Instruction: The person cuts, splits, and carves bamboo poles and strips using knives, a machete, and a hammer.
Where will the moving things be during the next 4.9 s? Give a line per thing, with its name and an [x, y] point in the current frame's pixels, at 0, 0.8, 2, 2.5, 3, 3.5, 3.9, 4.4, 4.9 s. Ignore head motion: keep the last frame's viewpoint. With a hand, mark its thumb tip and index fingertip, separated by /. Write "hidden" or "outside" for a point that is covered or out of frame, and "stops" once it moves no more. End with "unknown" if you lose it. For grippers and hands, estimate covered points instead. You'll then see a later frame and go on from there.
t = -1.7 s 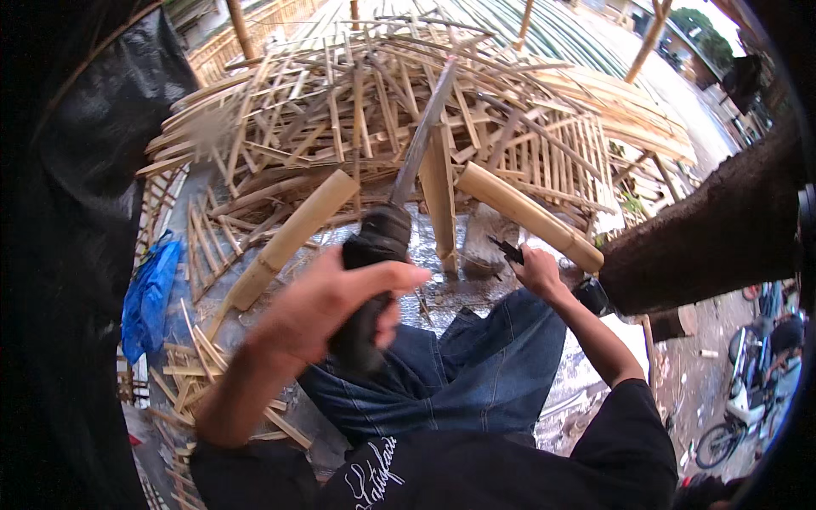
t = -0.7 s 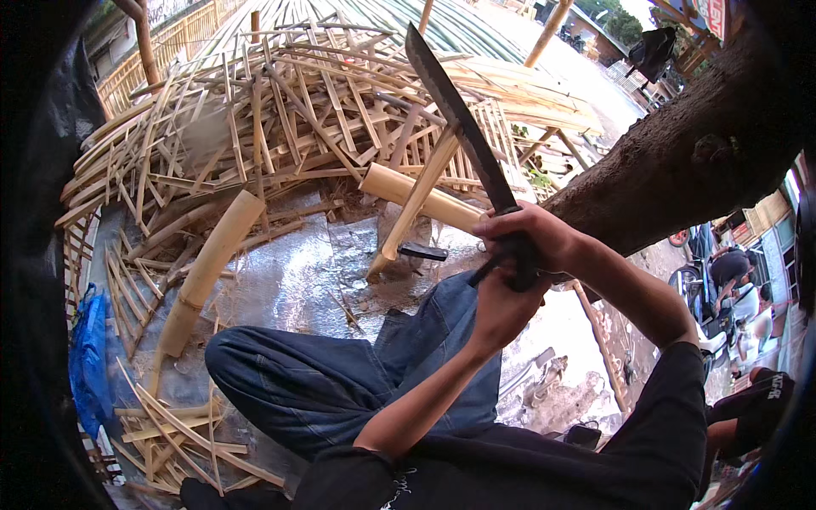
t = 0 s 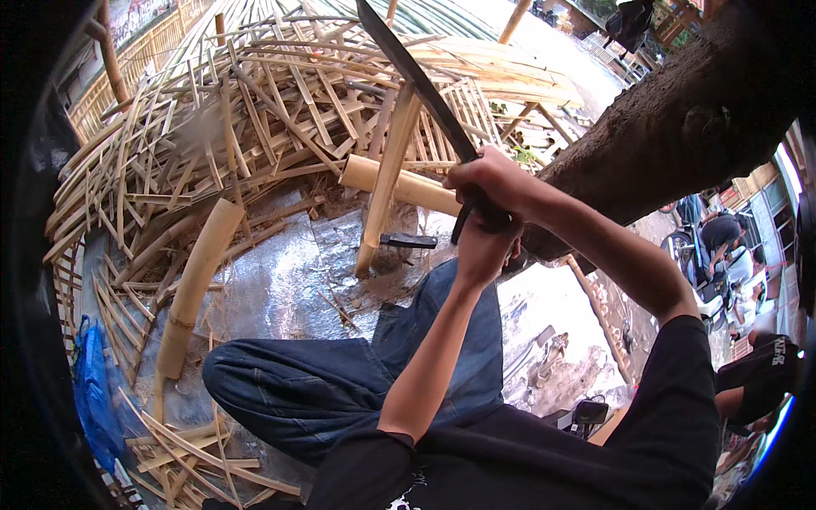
machete with black handle: [446, 121] [385, 154] [403, 192] [393, 199] [359, 223] [393, 199] [401, 201] [416, 207] [388, 236]
wide bamboo strip: [388, 176] [363, 199] [381, 177] [372, 188] [334, 199] [374, 182] [382, 185] [398, 195] [370, 201]
left hand: [520, 230]/[514, 229] [481, 272]/[474, 275] [468, 284]/[463, 288] [441, 286]/[438, 284] [416, 291]/[416, 285] [432, 287]/[430, 284] [436, 289]/[436, 283] [446, 292]/[444, 291] [430, 291]/[424, 292]
right hand: [447, 180]/[461, 192] [403, 240]/[417, 248] [410, 254]/[419, 261] [390, 249]/[404, 255] [369, 260]/[382, 262] [395, 248]/[405, 254] [402, 246]/[411, 253] [408, 251]/[416, 259] [387, 273]/[398, 277]

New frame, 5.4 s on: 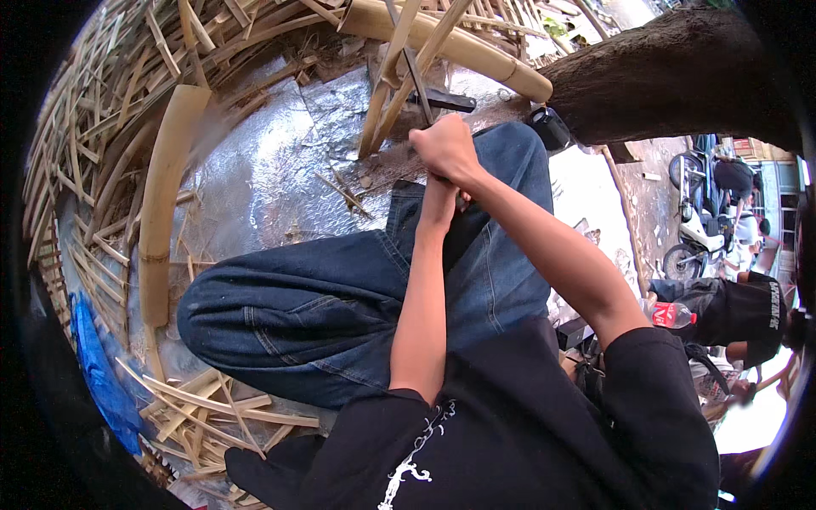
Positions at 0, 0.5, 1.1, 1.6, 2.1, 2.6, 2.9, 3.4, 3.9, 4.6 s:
machete with black handle: [418, 87] [357, 129] [368, 140] [372, 154] [351, 181] [331, 201] [322, 182] [327, 188] [336, 184] [325, 201]
wide bamboo strip: [389, 70] [294, 63] [296, 70] [269, 70] [260, 44] [246, 38] [248, 25] [305, 35] [324, 39] [294, 29]
narrow bamboo strip: hidden hidden [346, 19] [380, 30] [344, 36] [365, 55] stops
left hand: [460, 165]/[462, 174] [426, 214]/[422, 219] [354, 206]/[353, 216] [260, 59]/[265, 69] [265, 39]/[264, 58] [267, 65]/[258, 70] [278, 67]/[269, 72] [312, 55]/[295, 58] [323, 53]/[317, 45] [303, 14]/[289, 5]
right hand: [417, 137]/[432, 143] [372, 184]/[377, 198] [377, 195]/[381, 207] [380, 206]/[385, 218] [367, 229]/[370, 228] [348, 246]/[351, 244] [347, 249]/[354, 258] [346, 239]/[352, 245] [352, 249]/[355, 258] [351, 255]/[355, 262]

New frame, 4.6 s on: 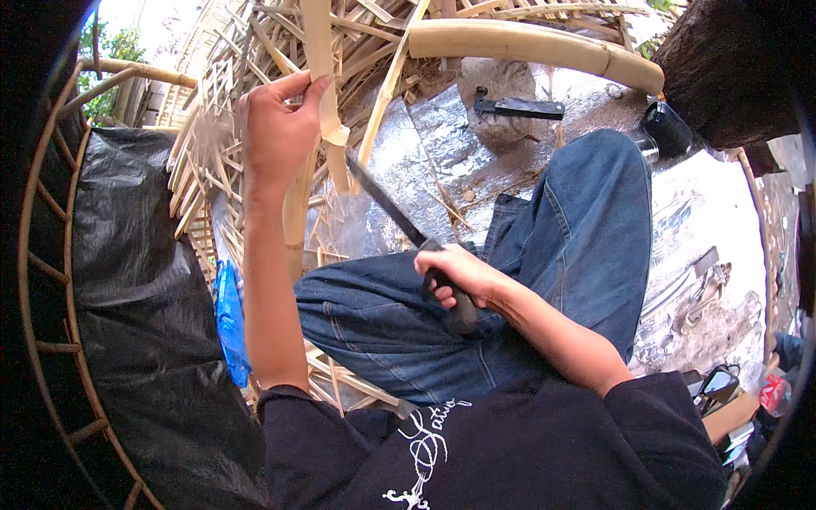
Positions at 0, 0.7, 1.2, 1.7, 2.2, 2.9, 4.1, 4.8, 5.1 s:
machete with black handle: [399, 219] [604, 175] [556, 205] [582, 221] hidden hidden [126, 7] hidden hidden
wide bamboo strip: [325, 89] [495, 106] [505, 129] [373, 117] [72, 141] [223, 225] [252, 198] [272, 106] outside
narrow bamboo strip: [388, 89] [388, 89] [387, 107] [210, 134] [36, 268] [109, 404] [180, 271] [241, 217] [271, 201]
left hand: [323, 78]/[316, 70] [425, 84]/[410, 93] [415, 209]/[402, 201] [270, 137]/[262, 132] unknown
right hand: [418, 268]/[424, 273] [612, 275]/[614, 268] [581, 291]/[586, 284] [620, 354]/[629, 331] [537, 268]/[580, 191] [101, 157]/[123, 93] [197, 98]/[214, 43] unknown

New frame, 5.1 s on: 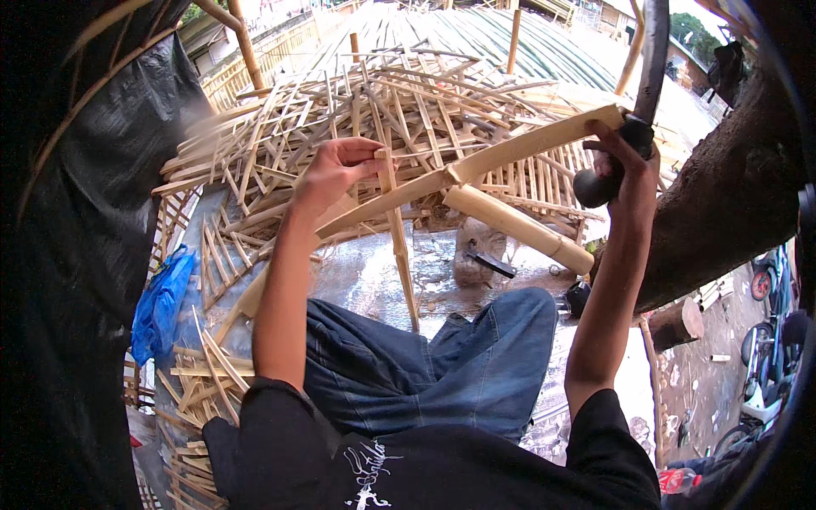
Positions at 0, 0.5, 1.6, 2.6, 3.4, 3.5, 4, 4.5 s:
machete with black handle: [650, 76] [658, 100] [598, 184] [551, 249] [568, 274] [563, 279] [568, 341] [568, 363]
wide bamboo strip: [465, 170] [492, 192] [486, 215] [485, 213] [207, 172] [250, 181] hidden hidden
narrow bamboo strip: [398, 240] [408, 218] [497, 231] [476, 240] [476, 240] [476, 240] [489, 243] [501, 237]
left hand: [388, 165]/[391, 151] [400, 148]/[409, 124] [425, 256]/[426, 257] [424, 262]/[414, 279] [229, 261]/[229, 263] [255, 260]/[256, 259] [423, 260]/[428, 238] [436, 245]/[434, 231]
right hand: [598, 130]/[605, 116] [614, 146]/[621, 135] [578, 185]/[575, 207] [565, 274]/[581, 270] [573, 309]/[580, 319] [567, 316]/[573, 329] [556, 373]/[551, 388] [553, 391]/[546, 406]

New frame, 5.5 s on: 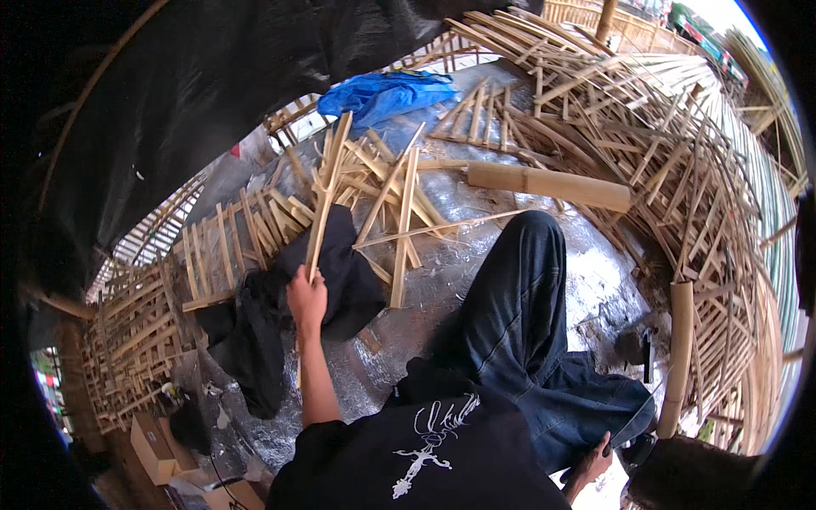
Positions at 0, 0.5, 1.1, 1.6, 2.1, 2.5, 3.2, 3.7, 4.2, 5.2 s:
machete with black handle: [630, 423] [630, 419] [617, 432] [601, 443] [609, 448] [608, 446] [614, 441] [646, 428] [726, 298] [723, 279]
narrow bamboo strip: [328, 194] [422, 177] hidden hidden hidden hidden hidden hidden hidden hidden
half-round bamboo section: [548, 185] [548, 185] [548, 185] [548, 185] [543, 178] [542, 181] [647, 169] [652, 260] [668, 275] [684, 269]
left hand: [318, 273]/[313, 272] [410, 190]/[386, 174] [669, 283]/[656, 266] [684, 282]/[681, 287] [604, 205]/[600, 169] [581, 203]/[585, 177] [660, 214]/[669, 176] [656, 273]/[675, 254] [675, 311]/[682, 294] [719, 248]/[718, 231]
right hand: [609, 433]/[600, 442] [595, 442]/[585, 452] [586, 451]/[580, 456] [577, 452]/[573, 459] [592, 453]/[583, 457] [582, 454]/[574, 461] [589, 446]/[577, 452] [612, 442]/[602, 444] [680, 361]/[672, 362] [674, 334]/[684, 332]

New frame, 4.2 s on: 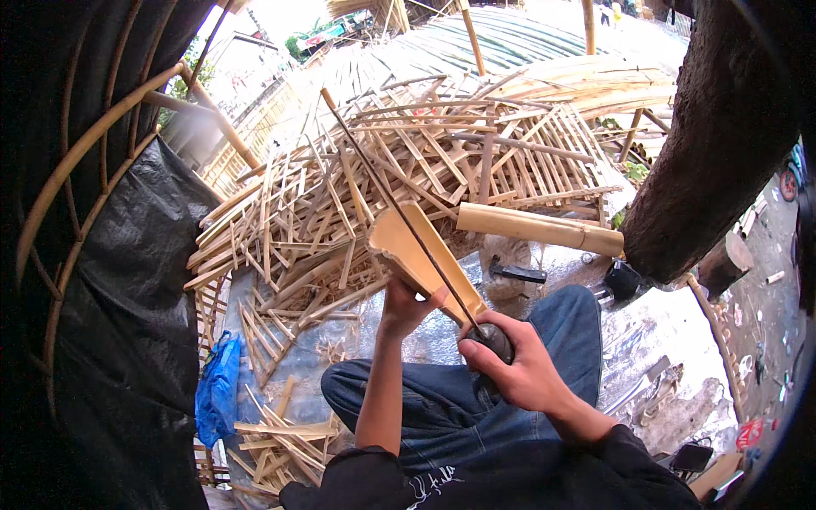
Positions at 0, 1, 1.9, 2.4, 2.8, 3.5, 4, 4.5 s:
machete with black handle: [423, 249] [414, 232] [444, 228] [464, 231] [547, 212] [407, 256] [526, 237] [397, 233]
half-round bamboo section: [425, 261] [411, 255] [434, 245] [451, 231] [456, 221] [408, 268] [502, 251] [410, 249]
left hand: [446, 285]/[434, 267] [377, 233]/[364, 224] [406, 227]/[402, 232] [437, 230]/[431, 234] [443, 219]/[432, 224] [379, 257]/[367, 260] [505, 252]/[486, 256] [392, 349]/[360, 320]
right hand: [459, 348]/[468, 343] [439, 332]/[457, 298] [460, 327]/[474, 310] [499, 307]/[511, 302] [514, 308]/[523, 299] [428, 361]/[432, 346] [523, 361]/[524, 345] [371, 299]/[373, 317]

